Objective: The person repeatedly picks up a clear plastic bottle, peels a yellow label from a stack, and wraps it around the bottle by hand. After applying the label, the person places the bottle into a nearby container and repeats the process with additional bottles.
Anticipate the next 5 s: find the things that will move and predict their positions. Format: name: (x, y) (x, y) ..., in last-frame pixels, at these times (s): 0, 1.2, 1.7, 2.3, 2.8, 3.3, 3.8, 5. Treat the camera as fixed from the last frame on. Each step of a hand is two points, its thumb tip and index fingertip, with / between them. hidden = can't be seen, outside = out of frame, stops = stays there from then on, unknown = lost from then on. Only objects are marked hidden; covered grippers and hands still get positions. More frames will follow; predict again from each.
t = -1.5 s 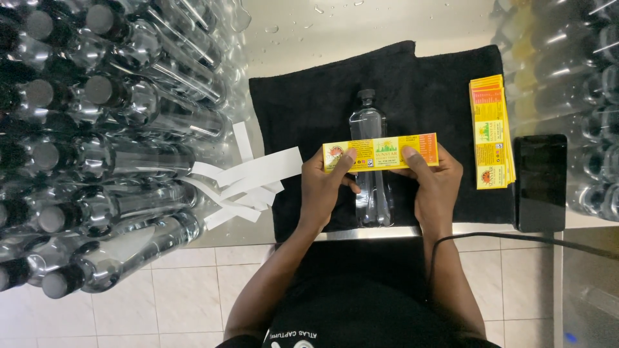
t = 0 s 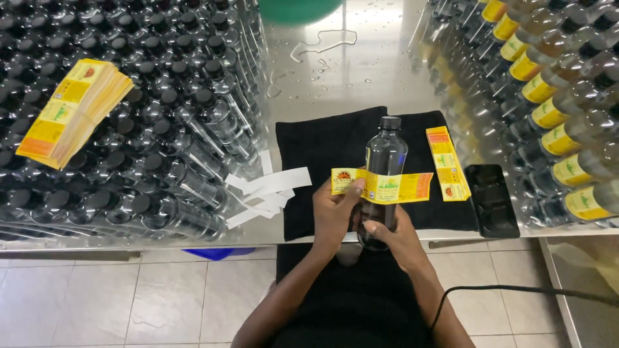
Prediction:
clear plastic bottle with black cap: (383, 184) (345, 208) (345, 210) (349, 215) (343, 213) (353, 191) (349, 194) (342, 196)
yellow printed label: (383, 187) (344, 218) (346, 218) (353, 219) (348, 224) (359, 198) (354, 197) (345, 196)
left hand: (365, 184)/(353, 171) (323, 200)/(336, 188) (336, 199)/(353, 191) (343, 187)/(364, 188) (339, 208)/(345, 205) (347, 198)/(344, 175) (360, 193)/(348, 169) (363, 196)/(345, 169)
right hand: (365, 221)/(368, 199) (353, 227)/(371, 203) (347, 226)/(366, 207) (349, 233)/(365, 214) (345, 241)/(359, 213) (354, 224)/(365, 209) (350, 237)/(365, 213) (352, 233)/(373, 197)

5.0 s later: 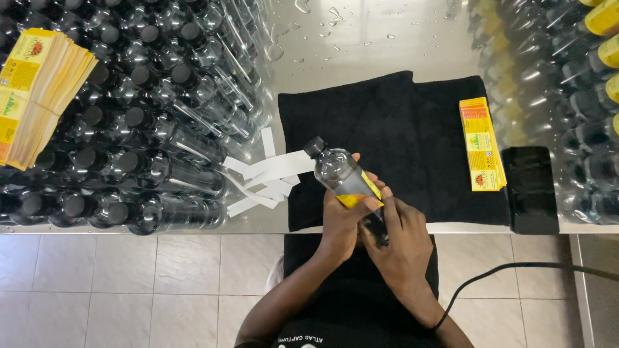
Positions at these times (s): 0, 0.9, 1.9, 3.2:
clear plastic bottle with black cap: (352, 189) (347, 198) (368, 200) hidden
yellow printed label: (355, 194) (350, 196) (368, 202) hidden
left hand: (377, 199)/(357, 158) (352, 186)/(352, 163) (397, 219)/(376, 176) (322, 198)/(308, 177)
right hand: (363, 227)/(389, 191) (358, 244)/(383, 200) (372, 240)/(392, 202) outside

